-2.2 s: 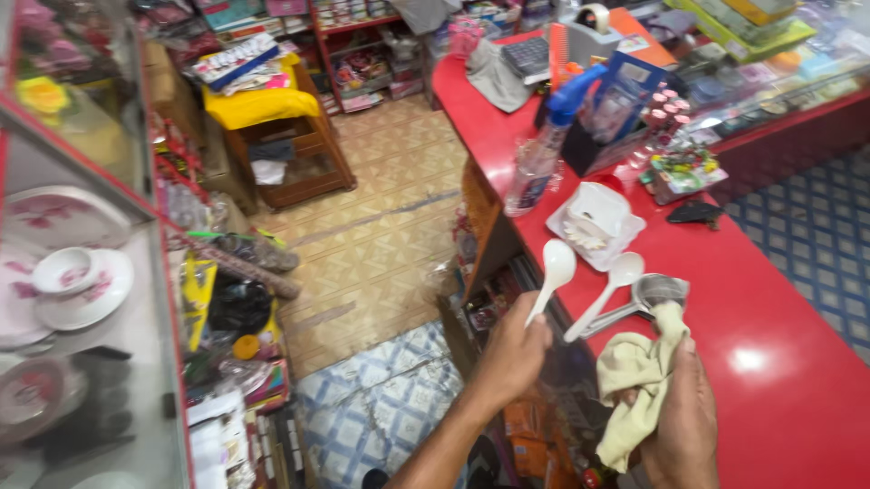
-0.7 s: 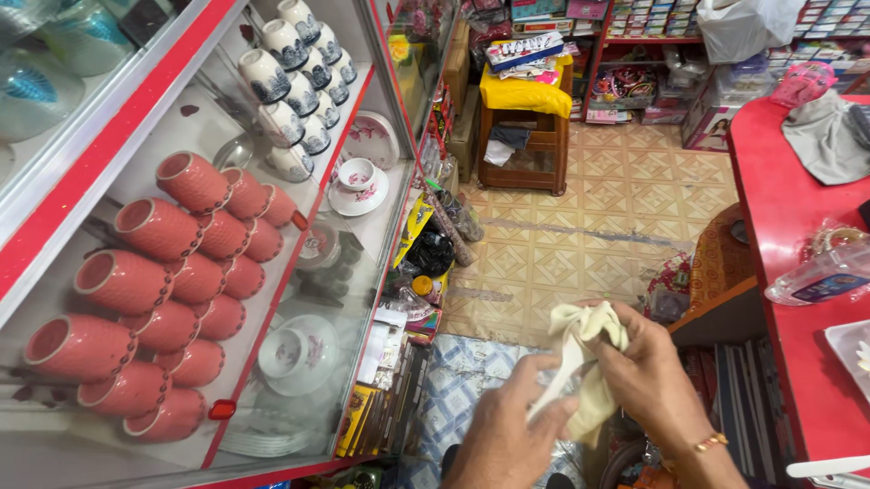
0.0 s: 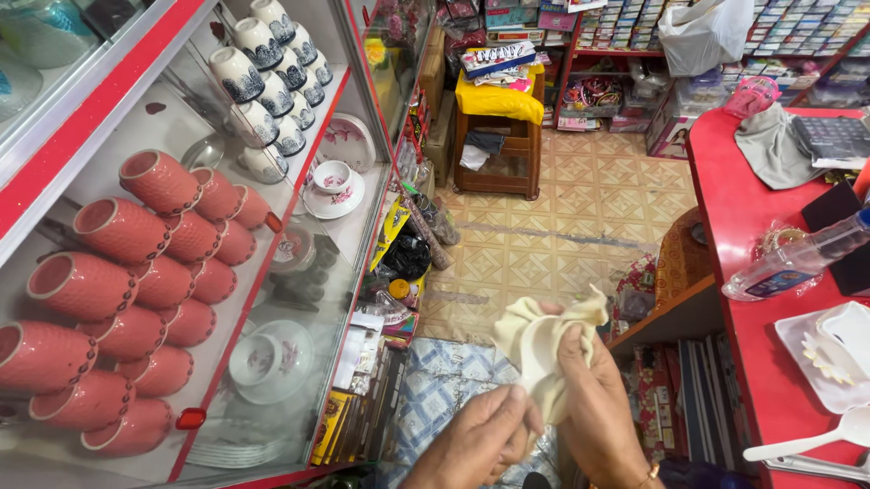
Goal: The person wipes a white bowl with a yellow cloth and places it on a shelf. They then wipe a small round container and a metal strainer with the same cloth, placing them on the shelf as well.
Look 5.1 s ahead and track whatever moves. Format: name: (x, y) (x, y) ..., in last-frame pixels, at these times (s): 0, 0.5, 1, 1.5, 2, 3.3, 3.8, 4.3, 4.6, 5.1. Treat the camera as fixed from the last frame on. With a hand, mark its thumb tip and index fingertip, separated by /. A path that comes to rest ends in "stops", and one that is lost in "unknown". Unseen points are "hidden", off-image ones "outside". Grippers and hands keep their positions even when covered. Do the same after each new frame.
white plastic ladle: (536, 369) (480, 321) (451, 294) (403, 293) (363, 266) (494, 310) (469, 323) (456, 328) (433, 316) (461, 310)
pale yellow cloth: (551, 346) (515, 336) (476, 315) (456, 355) (495, 319) (524, 298) (506, 316) (509, 331) (505, 328) (486, 348)
left hand: (516, 389)/(531, 426) (461, 312)/(470, 323) (446, 278)/(451, 277) (348, 253)/(369, 261) (352, 263)/(390, 268) (476, 309)/(465, 300) (492, 326)/(467, 314) (420, 295)/(420, 297) (385, 274)/(386, 283) (464, 301)/(447, 296)
right hand: (573, 326)/(536, 310) (523, 320)/(508, 319) (485, 339)/(473, 323) (461, 367)/(442, 337) (506, 335)/(496, 297) (507, 321)/(496, 334) (500, 325)/(481, 340) (470, 361)/(480, 352) (479, 367)/(483, 344) (476, 370)/(481, 377)

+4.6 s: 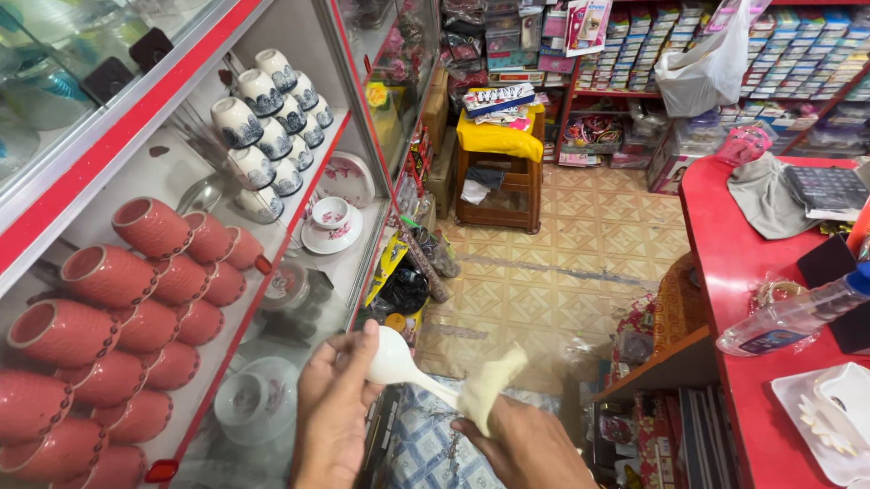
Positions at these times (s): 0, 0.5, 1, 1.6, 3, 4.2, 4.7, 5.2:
white plastic ladle: (415, 374) (443, 367) (420, 363) (389, 362) hidden (351, 262) (351, 265) (328, 265)
pale yellow cloth: (488, 387) (468, 408) (520, 403) (418, 300) (396, 210) hidden hidden (366, 237)
left hand: (367, 330)/(368, 337) (445, 361)/(428, 354) (387, 333)/(394, 327) (413, 367)/(422, 345) (378, 227)/(386, 223) (373, 259)/(362, 252) (375, 264)/(360, 257) (374, 253)/(364, 247)
right hand: (459, 429)/(466, 404) (456, 433)/(462, 438) (486, 440)/(501, 427) (414, 342)/(405, 312) (393, 208)/(402, 206) (377, 250)/(365, 243) (375, 250)/(360, 244) (375, 240)/(362, 228)

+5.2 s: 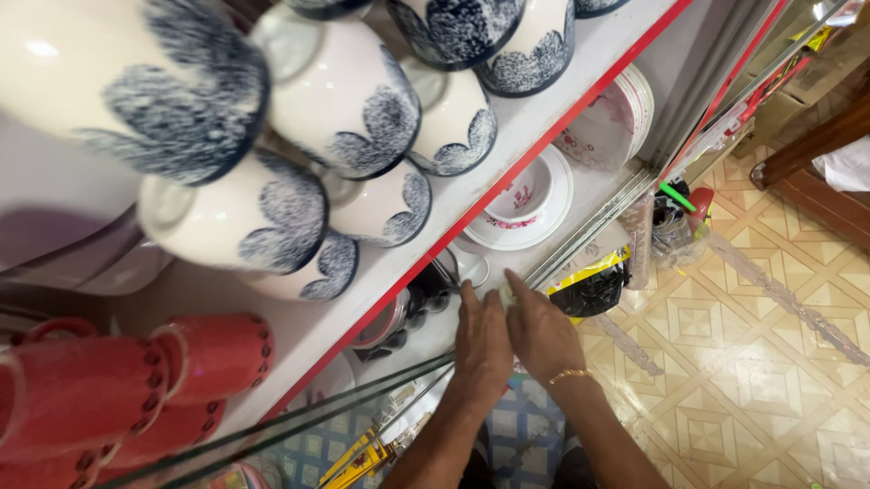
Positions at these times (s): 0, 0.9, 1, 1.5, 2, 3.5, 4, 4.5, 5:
pale yellow cloth: (504, 293) outside outside hidden hidden hidden hidden hidden hidden
left hand: (501, 322)/(494, 296) outside outside unknown
right hand: (513, 311)/(509, 272) outside outside unknown

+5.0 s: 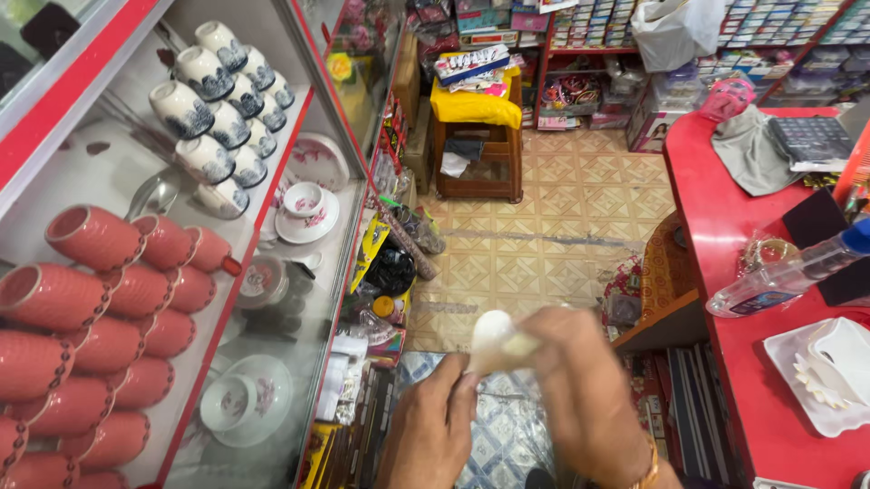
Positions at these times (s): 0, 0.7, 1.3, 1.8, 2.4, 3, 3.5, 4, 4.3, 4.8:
white plastic ladle: (487, 342) (516, 350) (474, 368) (434, 352) (420, 346) (454, 348) (491, 400) (479, 378) (486, 377) (483, 366)
pale yellow cloth: (517, 349) (535, 354) (508, 408) (498, 426) (480, 415) (524, 385) (499, 383) (513, 361) (558, 334) (506, 373)
left hand: (468, 377)/(473, 369) (501, 377)/(507, 364) (465, 341)/(471, 351) (402, 311)/(406, 315) (413, 315)/(415, 304) (456, 359)/(469, 362) (492, 411)/(486, 426) (474, 393)/(474, 407) (477, 380)/(491, 409) (449, 371)/(451, 404)
right hand: (530, 338)/(516, 325) (525, 323)/(517, 315) (467, 405)/(474, 412) (456, 419)/(468, 436) (440, 421)/(455, 430) (529, 379)/(528, 359) (500, 386)/(499, 347) (523, 357)/(512, 318) (561, 319)/(562, 290) (494, 350)/(490, 333)

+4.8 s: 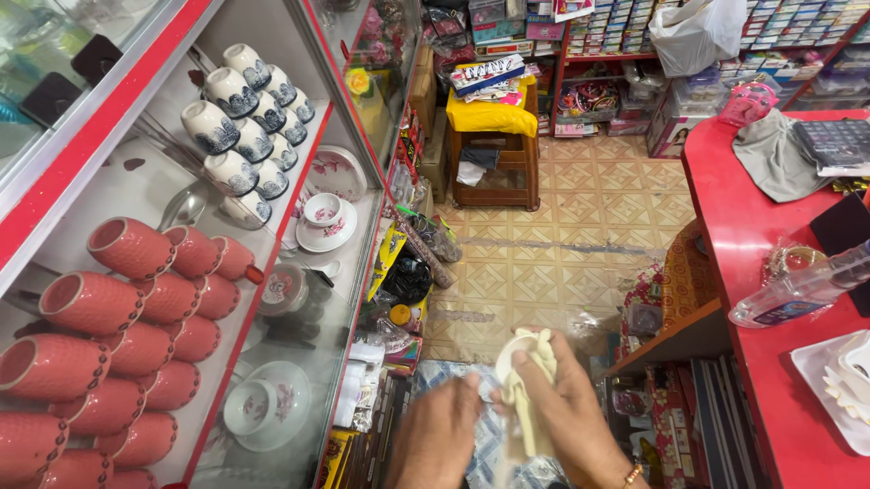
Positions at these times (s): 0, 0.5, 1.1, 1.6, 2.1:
white plastic ladle: (507, 372) (483, 384) (472, 385) (474, 389) (455, 364)
pale yellow cloth: (530, 380) (521, 439) (514, 420) (504, 421) (514, 428)
left hand: (472, 376)/(474, 409) (476, 346)/(476, 347) (451, 347)/(451, 341) (484, 380)/(484, 377) (453, 341)/(455, 327)
right hand: (518, 357)/(514, 339) (480, 418)/(482, 428) (480, 415)/(483, 416) (480, 430)/(480, 410) (480, 430)/(488, 431)

